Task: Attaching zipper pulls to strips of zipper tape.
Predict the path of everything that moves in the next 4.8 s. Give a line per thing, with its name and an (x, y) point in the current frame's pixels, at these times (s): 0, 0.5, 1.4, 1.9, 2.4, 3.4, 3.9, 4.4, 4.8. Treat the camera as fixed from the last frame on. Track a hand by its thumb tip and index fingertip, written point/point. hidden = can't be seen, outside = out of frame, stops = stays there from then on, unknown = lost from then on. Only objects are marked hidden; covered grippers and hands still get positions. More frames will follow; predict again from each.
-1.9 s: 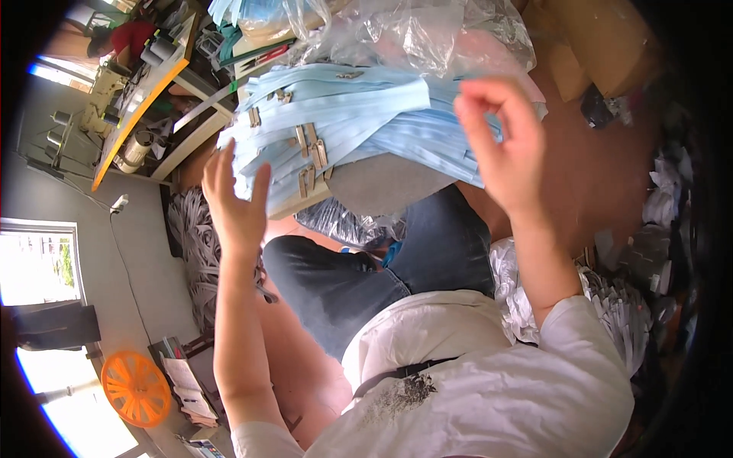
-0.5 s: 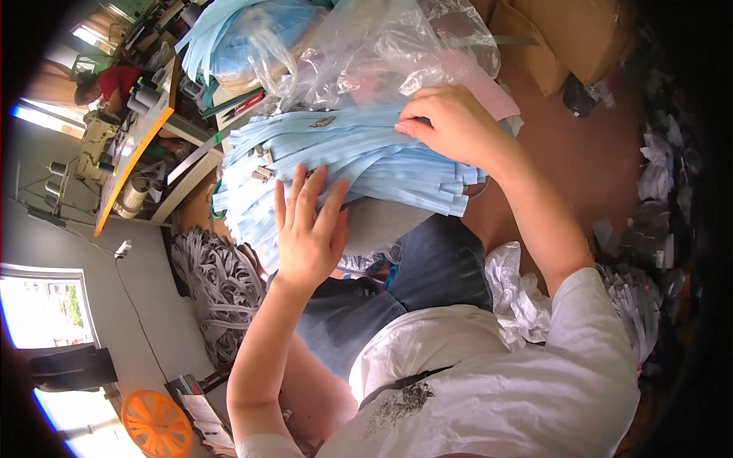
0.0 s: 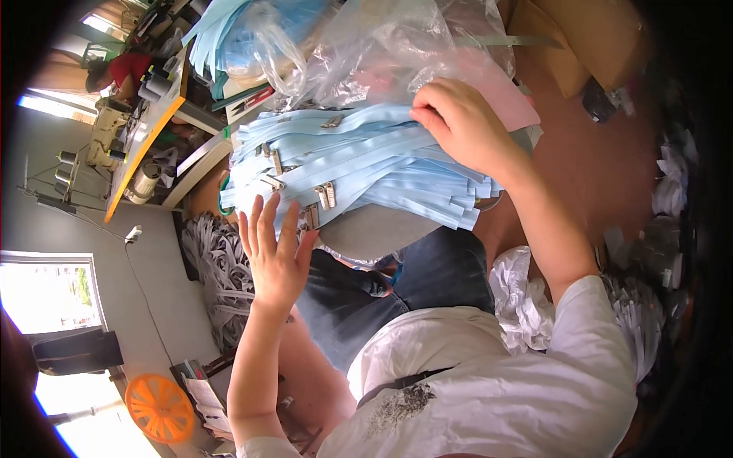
light blue zipper strip with metal pull: (344, 118) (371, 109) (280, 329) (291, 314) (316, 261) (350, 147) (341, 139) stops
light blue zipper strip with metal pull: hidden hidden (339, 117) (330, 110) (328, 231) (346, 136) hidden hidden hidden
left hand: (310, 232)/(293, 201) (296, 224)/(286, 194) (264, 284)/(250, 254) (269, 280)/(258, 255) (287, 248)/(282, 201) (294, 233)/(270, 193) (284, 274)/(262, 257) (331, 299)/(321, 284) (337, 291)/(330, 276)
right hand: (415, 112)/(422, 102) (437, 105)/(436, 100) (396, 119)/(389, 114) (390, 90)/(393, 85) (335, 279)/(319, 211) (422, 163)/(415, 140) (414, 160)/(411, 142) unknown

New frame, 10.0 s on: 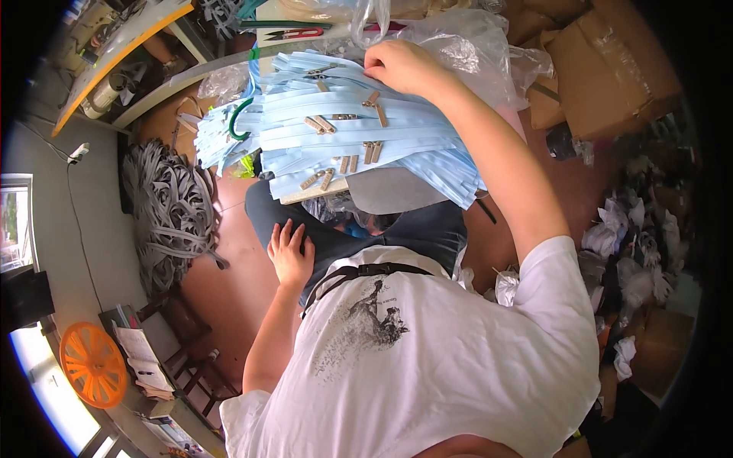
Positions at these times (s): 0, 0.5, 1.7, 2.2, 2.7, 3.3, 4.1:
light blue zipper strip with metal pulls: (369, 76) (370, 59) (376, 21) outside (342, 88) stops
right hand: (370, 66)/(373, 63) (370, 52)/(373, 42) outside outside outside outside (491, 82)/(488, 73)

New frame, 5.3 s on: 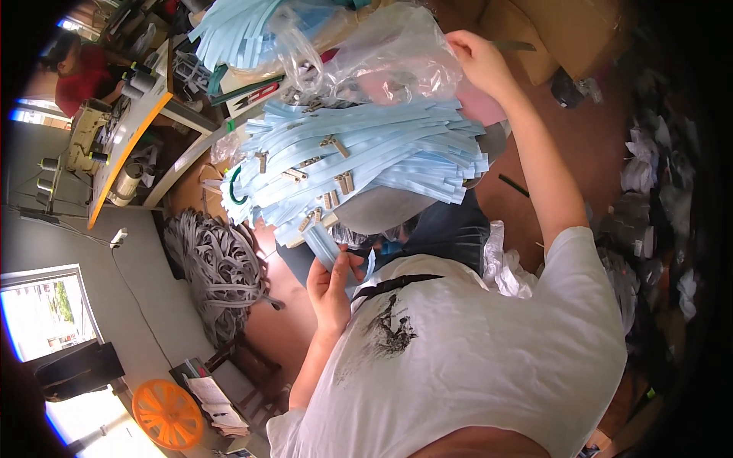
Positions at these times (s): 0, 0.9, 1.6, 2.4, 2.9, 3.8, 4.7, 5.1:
light blue zipper tape strip: (332, 254) (341, 253) (341, 254) (342, 254) (344, 250) (338, 253) (349, 290) (364, 299)
clear plastic bag: (395, 60) (386, 61) (384, 65) (390, 65) (390, 61) (392, 59) (372, 89) (387, 66)
left hand: (338, 258)/(343, 247) (340, 256)/(356, 246) (341, 257)/(356, 249) (342, 257)/(358, 249) (345, 256)/(361, 249) (341, 260)/(354, 253) (348, 292)/(359, 283) (360, 305)/(372, 294)
right hand: (451, 49)/(443, 39) (373, 81)/(376, 84) (370, 84)/(372, 84) (366, 69)/(372, 83) (392, 83)/(391, 84) (396, 72)/(393, 66) (371, 80)/(363, 80) (386, 53)/(379, 56)

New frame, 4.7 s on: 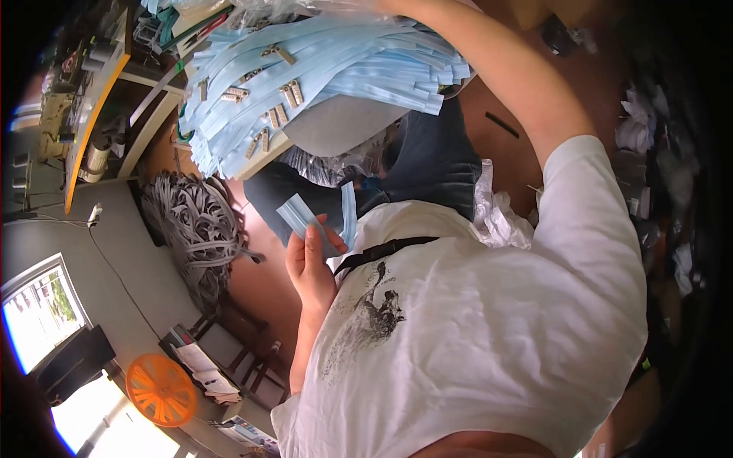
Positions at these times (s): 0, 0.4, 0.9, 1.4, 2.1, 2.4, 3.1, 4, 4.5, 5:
light blue zipper tape strip: (312, 227) (331, 238) (316, 225) (328, 225) (337, 236) (341, 231) (336, 226) (335, 218) (325, 211) (330, 220)
metal zipper pull: hidden hidden hidden (483, 23) hidden hidden hidden hidden (371, 182) (363, 193)
clear plastic bag: (332, 8) outside outside outside stops
left hand: (309, 228)/(324, 218) (326, 244)/(341, 231) (319, 238)/(335, 224) (332, 234)/(344, 224) (331, 246)/(347, 238) (330, 245)/(341, 240) (334, 245)/(348, 258) (336, 235)/(347, 242) (322, 225)/(334, 219) (328, 231)/(337, 220)
right hand: outside outside outside (498, 3)/(474, 7) (625, 66)/(586, 54) (658, 107)/(616, 72) (688, 167)/(649, 107) (595, 284)/(430, 333) (378, 176)/(367, 179) (377, 186)/(360, 186)

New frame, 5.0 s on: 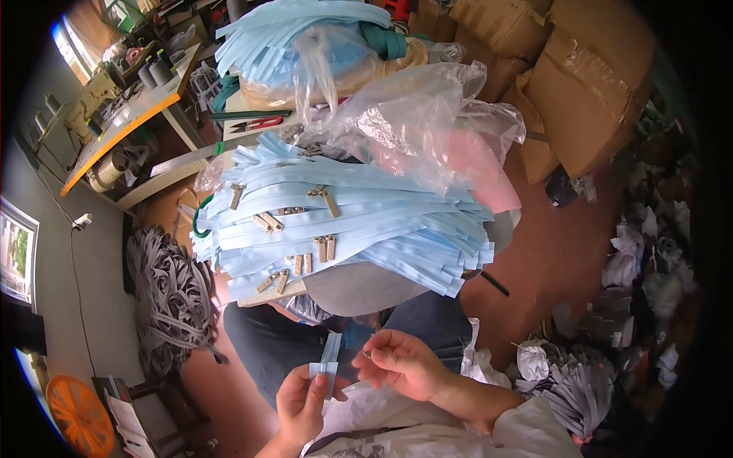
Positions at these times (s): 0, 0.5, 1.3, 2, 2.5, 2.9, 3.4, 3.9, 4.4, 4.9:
metal zipper pull: (366, 354) (369, 362) (380, 367) (375, 376) (374, 379) (365, 378) (349, 377) (347, 377) stops
left hand: (322, 380)/(332, 370) (326, 392)/(334, 376) (340, 398)/(341, 384) (338, 394)/(337, 385) (336, 394)/(333, 386) (339, 393)/(335, 384) (345, 393)/(338, 387) (346, 392)/(335, 385) (347, 392)/(338, 388) (346, 392)/(339, 390)
right hand: (382, 351)/(365, 346) (380, 364)/(371, 359) (389, 364)/(372, 358) (384, 367)/(367, 360) (385, 368)/(364, 365) (381, 369)/(367, 367) (366, 380)/(360, 376) (360, 381)/(354, 375) (358, 384)/(354, 376) (357, 387)/(355, 377)

